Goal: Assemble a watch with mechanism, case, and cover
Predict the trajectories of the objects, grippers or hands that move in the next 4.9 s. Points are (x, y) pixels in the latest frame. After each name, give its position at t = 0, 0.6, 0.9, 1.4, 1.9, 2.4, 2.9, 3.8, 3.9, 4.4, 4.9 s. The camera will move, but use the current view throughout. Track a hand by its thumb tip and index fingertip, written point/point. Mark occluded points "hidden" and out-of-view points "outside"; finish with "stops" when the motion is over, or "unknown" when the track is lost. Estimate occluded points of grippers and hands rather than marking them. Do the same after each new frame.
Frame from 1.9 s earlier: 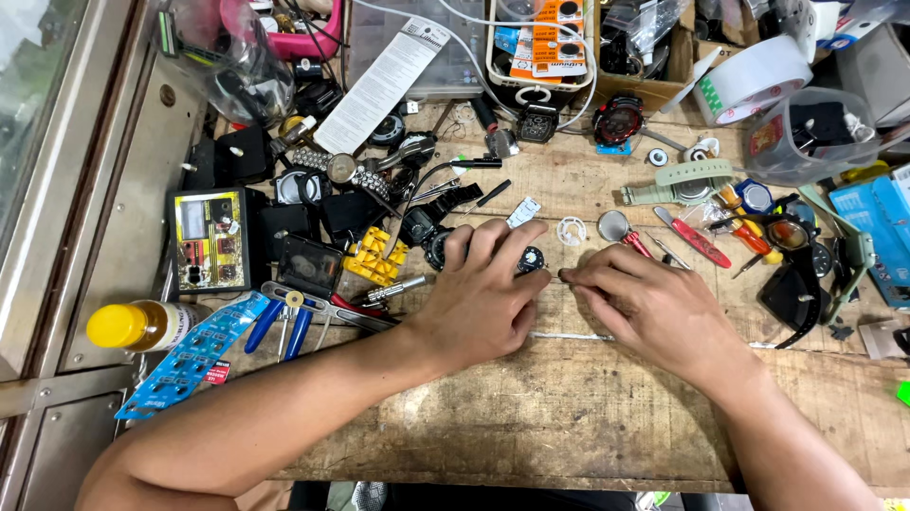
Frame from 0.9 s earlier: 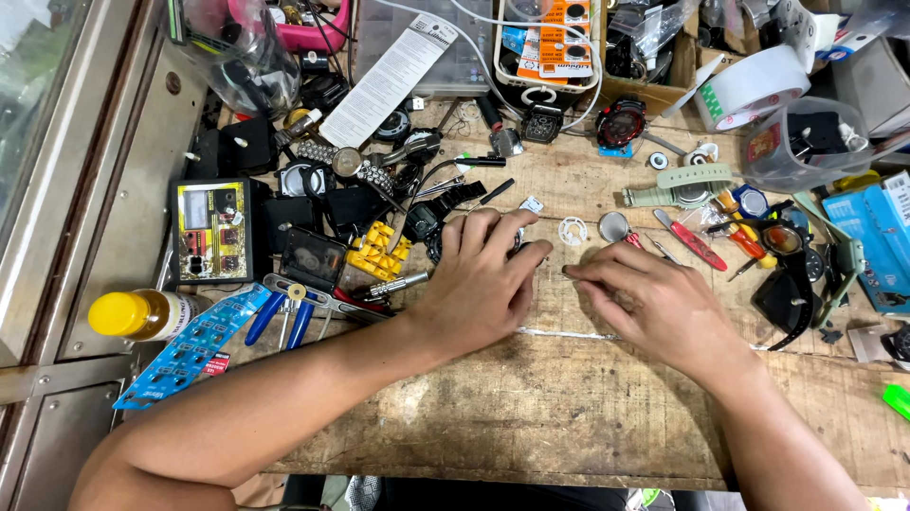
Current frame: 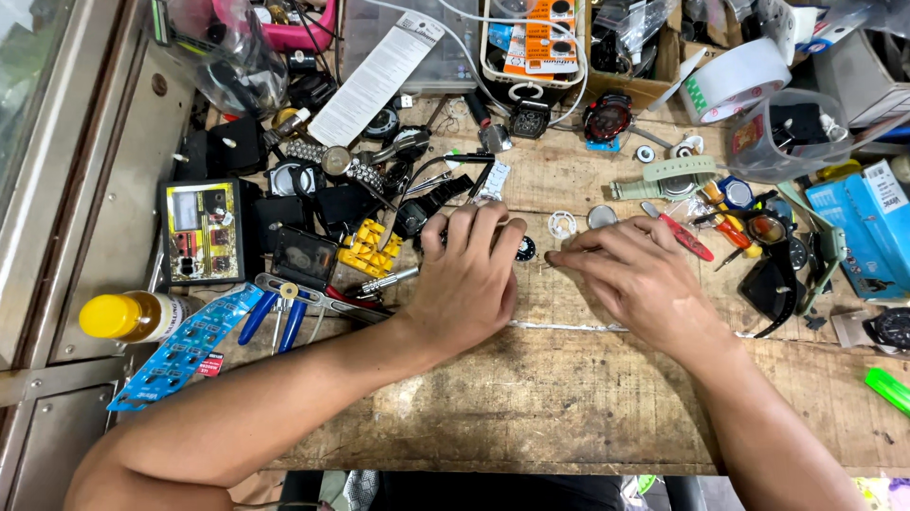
left hand: (503, 267)/(519, 230) (498, 275)/(515, 229) (505, 268)/(516, 232) (521, 278)/(536, 249) (519, 277)/(532, 246) (519, 278)/(528, 250) (518, 279)/(527, 251) (519, 277)/(526, 251) (519, 279)/(528, 251) (519, 278)/(527, 249) (534, 270)/(536, 252)
right hand: (575, 269)/(555, 268) (574, 263)/(550, 265) (583, 263)/(557, 265) (587, 255)/(565, 254) (573, 263)/(558, 258) stops

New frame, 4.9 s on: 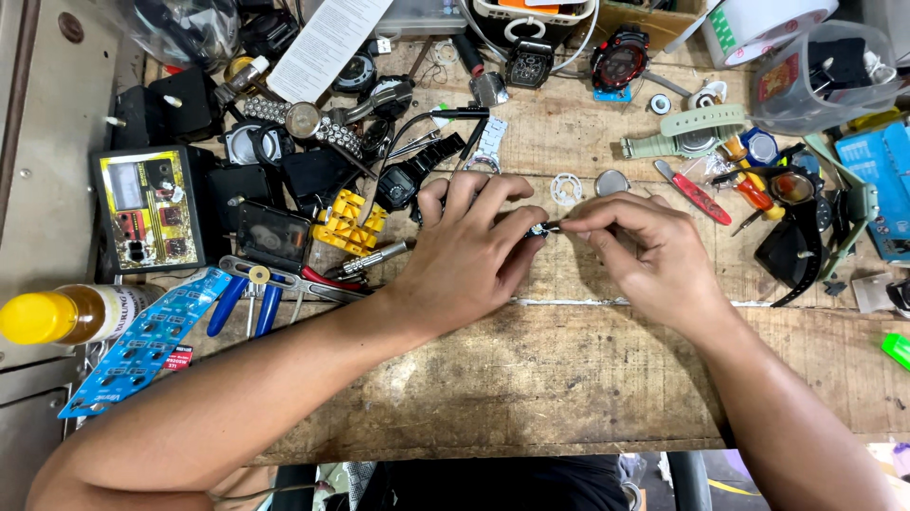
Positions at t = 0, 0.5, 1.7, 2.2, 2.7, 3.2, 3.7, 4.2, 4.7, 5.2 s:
left hand: (536, 242)/(538, 221) (534, 228)/(526, 232) (525, 242)/(529, 207) (523, 243)/(515, 209) stops
right hand: (585, 233)/(570, 234) (584, 231)/(566, 220) (578, 243)/(574, 248) (575, 246)/(578, 252) (569, 246)/(574, 253) (564, 241)/(569, 251) (561, 241)/(566, 250) (563, 237)/(567, 250) (563, 237)/(567, 248) (569, 236)/(572, 244)

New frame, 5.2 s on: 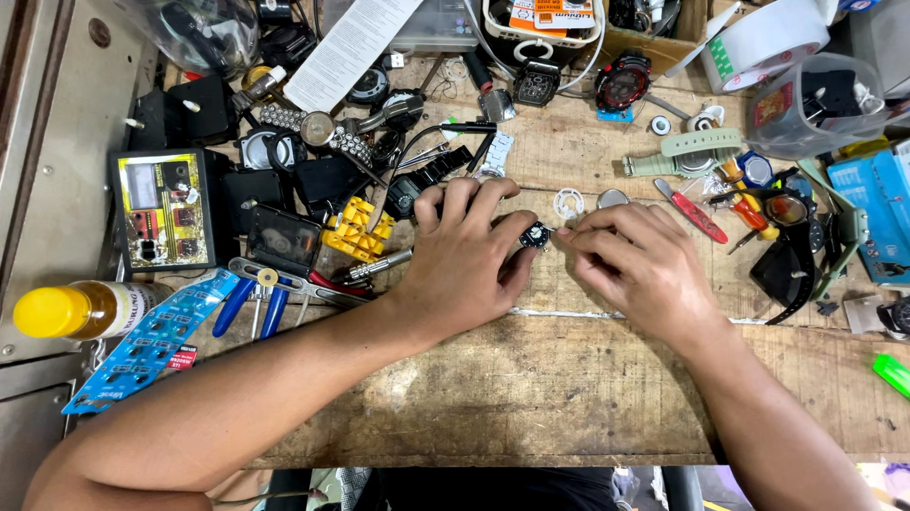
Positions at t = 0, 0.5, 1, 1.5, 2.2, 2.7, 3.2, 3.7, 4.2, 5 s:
watch mechanism with round black dial: (535, 236) (534, 235) (537, 235) (535, 235) (534, 234) (533, 233) (534, 234) (538, 236) (538, 234) (564, 232)
dark metal tweezers: hidden hidden (593, 263) (588, 273) hidden hidden hidden hidden (581, 248) (608, 246)
left hand: (527, 253)/(526, 225) (528, 253)/(525, 225) (529, 253)/(525, 225) (529, 253)/(526, 223) (531, 252)/(526, 223) (530, 252)/(526, 223) (531, 253)/(528, 224) (535, 252)/(531, 224) (539, 252)/(528, 224) (568, 258)/(574, 190)
right hand: (574, 249)/(576, 257) (593, 237)/(581, 215) (564, 253)/(560, 245) (562, 257)/(558, 263) (559, 260)/(556, 266) (559, 258)/(554, 267) (564, 260)/(560, 267) (572, 258)/(569, 260) (561, 261)/(567, 239) (582, 244)/(583, 228)

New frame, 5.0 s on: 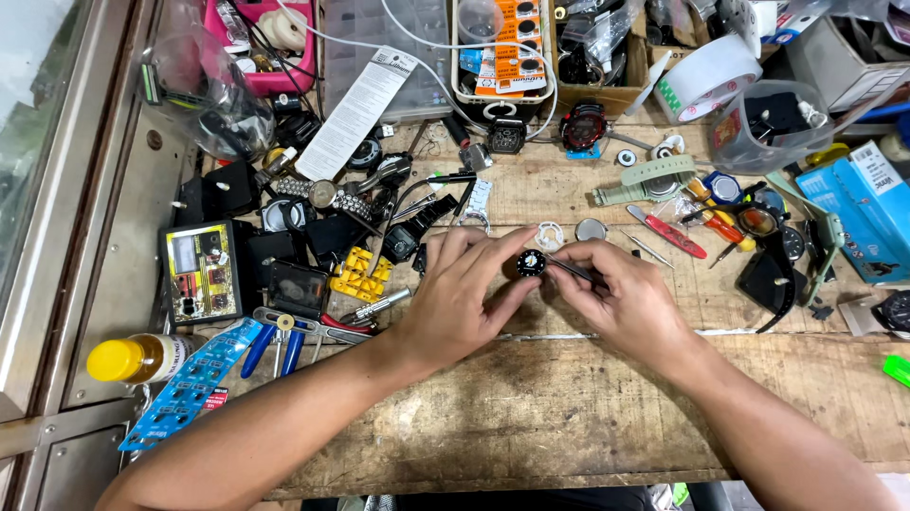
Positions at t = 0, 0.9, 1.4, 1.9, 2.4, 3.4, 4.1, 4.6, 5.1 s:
dark metal tweezers: (577, 271) (588, 273) (588, 274) (586, 273) (594, 275) (602, 275) (597, 270) stops
left hand: (537, 285)/(534, 226) (538, 287)/(544, 242) stops

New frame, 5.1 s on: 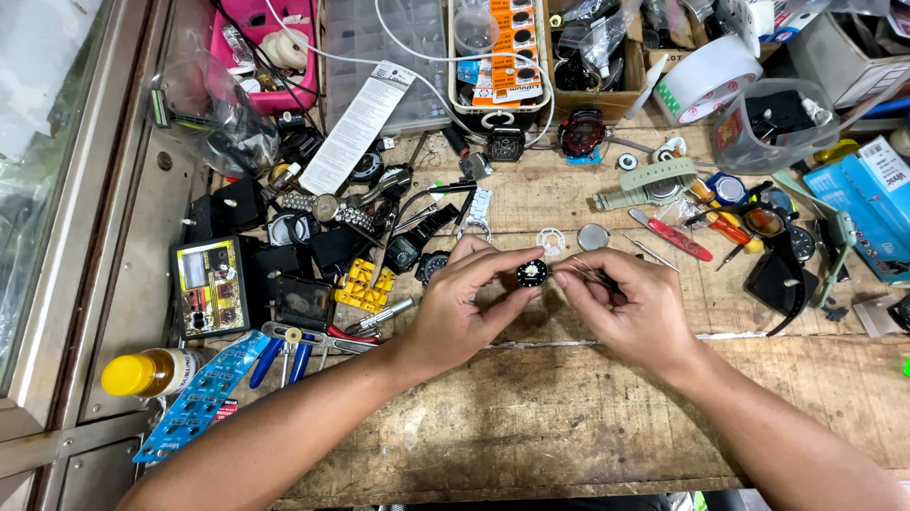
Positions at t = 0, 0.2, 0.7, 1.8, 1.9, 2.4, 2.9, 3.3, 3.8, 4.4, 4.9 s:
watch mechanism with round black dial: (530, 273) (531, 272) (531, 274) (535, 274) (537, 275) (543, 274) (532, 279) (520, 282) (514, 285) (513, 285) (497, 261)
dark metal tweezers: (597, 277) (598, 278) (601, 281) (597, 276) (600, 277) (599, 279) (587, 275) (581, 280) (572, 292) (571, 294) (567, 301)
left hand: (536, 293)/(543, 251) (537, 292)/(543, 250) (536, 292)/(543, 249) (540, 292)/(544, 246) (543, 295)/(545, 247) (540, 288)/(550, 266) (525, 288)/(537, 271) (518, 290)/(531, 278) (513, 296)/(528, 287) (512, 299)/(522, 293) (501, 279)/(509, 270)
right hand: (560, 277)/(558, 272) (562, 277)/(559, 269) (562, 279)/(559, 274) (559, 283)/(555, 264) (561, 280)/(556, 266) (560, 287)/(559, 276) (549, 280)/(545, 278) (537, 285)/(535, 286) (528, 302)/(531, 292) (526, 303)/(530, 292) (527, 321)/(530, 314)

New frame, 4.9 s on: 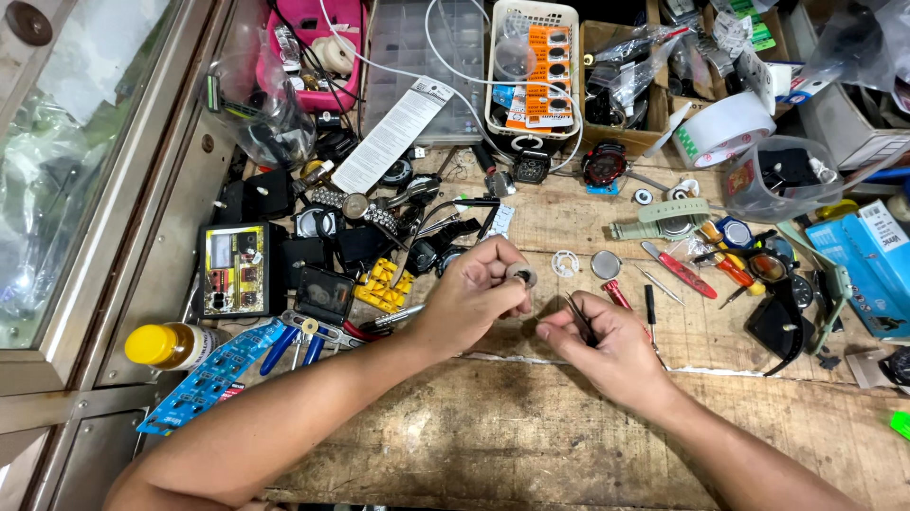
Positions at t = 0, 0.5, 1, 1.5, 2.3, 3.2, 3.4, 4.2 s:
watch mechanism with round black dial: (520, 275) (554, 296) (563, 284) (588, 265) (600, 257) (567, 281) (550, 291) (558, 306)
silver watch case with metal bracelet: (496, 231) (496, 231) (496, 231) (501, 250) (532, 262) (545, 288) (548, 290) (562, 306)
dark metal tweezers: (583, 321) (608, 300) (621, 295) (648, 285) (659, 286) (627, 290) (614, 299) (619, 304)
left hand: (522, 293)/(531, 284) (541, 310)/(567, 287) (544, 304)/(554, 258) (513, 275)/(487, 235) (537, 297)/(525, 241) (540, 311)/(544, 264) (538, 314)/(551, 267) (544, 325)/(566, 282)
right hand: (542, 336)/(546, 330) (578, 302)/(572, 291) (583, 303)/(583, 297) (608, 281)/(609, 275) (614, 276)/(617, 274) (591, 292)/(590, 288) (577, 306)/(577, 298) (582, 321)/(584, 313)

